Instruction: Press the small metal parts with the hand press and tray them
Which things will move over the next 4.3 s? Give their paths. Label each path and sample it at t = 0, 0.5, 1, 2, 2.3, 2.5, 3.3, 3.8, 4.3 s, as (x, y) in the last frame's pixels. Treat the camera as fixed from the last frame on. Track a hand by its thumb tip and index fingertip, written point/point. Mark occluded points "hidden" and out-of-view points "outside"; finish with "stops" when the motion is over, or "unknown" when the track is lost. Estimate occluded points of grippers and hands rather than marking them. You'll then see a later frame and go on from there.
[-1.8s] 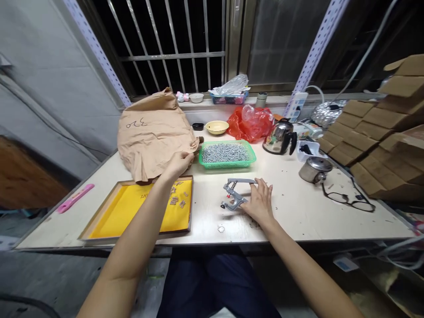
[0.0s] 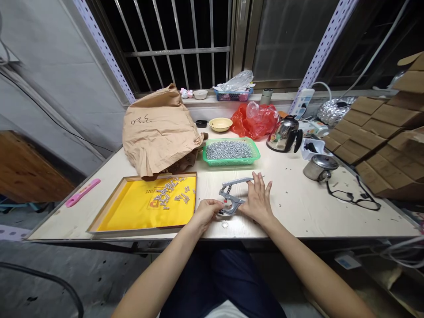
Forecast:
gray metal hand press pliers: (234, 200) (234, 200) (232, 201) (238, 191) (239, 192) (237, 195) (234, 198) stops
small metal part: (223, 206) (224, 208) (220, 206) (218, 174) hidden hidden hidden hidden hidden
small metal part: hidden hidden hidden hidden hidden hidden (206, 195) (224, 204) (224, 205)
left hand: (227, 206)/(225, 207) (226, 208)/(225, 209) (218, 202)/(220, 202) (222, 171)/(221, 175) (213, 150)/(212, 153) (182, 170)/(181, 173) (208, 194)/(206, 197) (227, 204)/(225, 207) (228, 205)/(225, 210)
right hand: (233, 201)/(246, 183) (233, 200)/(246, 183) (234, 201)/(244, 195) (236, 192)/(251, 179) (237, 193)/(252, 181) (236, 196)/(249, 182) (234, 199)/(246, 182) stops

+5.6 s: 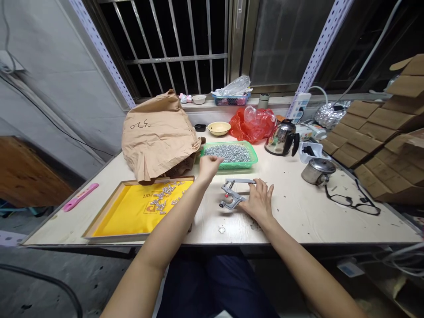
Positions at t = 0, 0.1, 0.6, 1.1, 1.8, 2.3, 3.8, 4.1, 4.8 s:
gray metal hand press pliers: (235, 196) (234, 197) (234, 203) (231, 204) (230, 204) (229, 204) (235, 203) stops
left hand: (225, 159)/(222, 164) (225, 152)/(221, 154) (166, 198)/(165, 199) (216, 202)/(216, 208) (225, 212)/(219, 218) (221, 204)/(220, 210) (155, 207)/(153, 212) (161, 200)/(162, 202) (153, 196)/(153, 200)
right hand: (234, 197)/(248, 186) (235, 198)/(248, 186) (235, 203)/(245, 189) (230, 205)/(243, 188) (230, 205)/(242, 187) (233, 203)/(241, 195) (234, 204)/(246, 191) stops

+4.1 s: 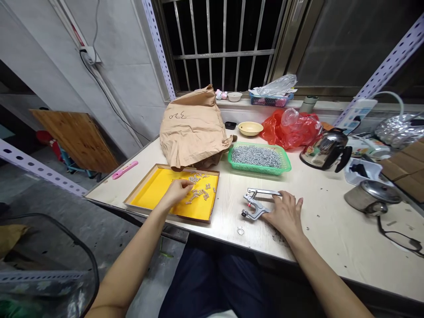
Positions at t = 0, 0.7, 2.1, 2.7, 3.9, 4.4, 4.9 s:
left hand: (187, 185)/(187, 187) (181, 180)/(180, 184) (188, 182)/(188, 185) (196, 177)/(198, 174) (250, 205)/(238, 196) (249, 209)/(241, 197) (250, 213)/(241, 199)

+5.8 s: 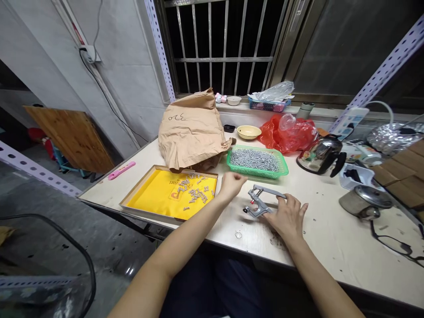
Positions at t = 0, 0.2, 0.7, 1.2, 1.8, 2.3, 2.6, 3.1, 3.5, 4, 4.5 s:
left hand: (248, 178)/(246, 183) (249, 155)/(244, 153) (165, 175)/(170, 174) (184, 178)/(181, 180) (245, 210)/(243, 211) (249, 208)/(249, 209) (248, 210)/(247, 211) (246, 213)/(246, 214) (242, 203)/(244, 208) (247, 210)/(247, 214) (227, 165)/(227, 166)
right hand: (258, 207)/(275, 197) (259, 208)/(276, 198) (257, 209)/(272, 199) (256, 209)/(271, 199) (255, 208)/(270, 194) (256, 205)/(274, 193) (255, 206)/(274, 193) (255, 206)/(271, 194) (255, 209)/(266, 204) (257, 206)/(268, 197) (259, 205)/(275, 196)

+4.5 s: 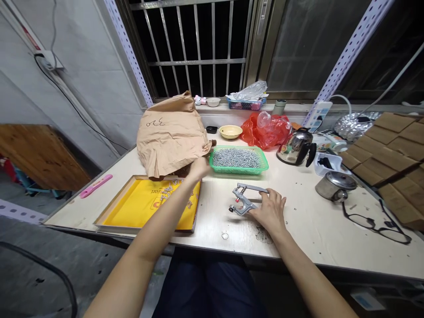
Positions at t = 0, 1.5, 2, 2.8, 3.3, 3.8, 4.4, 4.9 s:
gray metal hand press pliers: (245, 201) (239, 208) (236, 207) (243, 205) (241, 207) (240, 207) (239, 208) (236, 208)
left hand: (210, 168)/(210, 169) (234, 215)/(229, 219) (231, 208)/(227, 216) (203, 166)/(203, 169) (185, 182)/(185, 181) (233, 210)/(227, 206) (233, 215)/(225, 200) (229, 200)/(225, 208)
right hand: (244, 204)/(259, 193) (240, 207)/(252, 194) (243, 209)/(249, 208) (242, 207)/(255, 195) (241, 208)/(254, 196) (241, 207)/(254, 191) (239, 208)/(253, 192) (241, 209)/(250, 208)

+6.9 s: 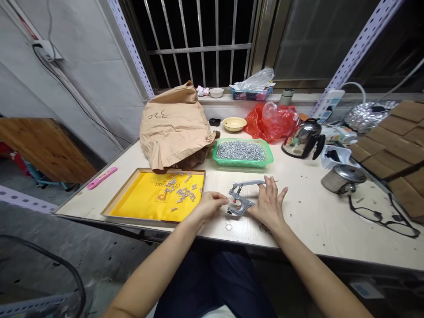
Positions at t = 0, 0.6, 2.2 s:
left hand: (228, 200)/(225, 201) (234, 210)/(229, 209) (182, 175)/(185, 176)

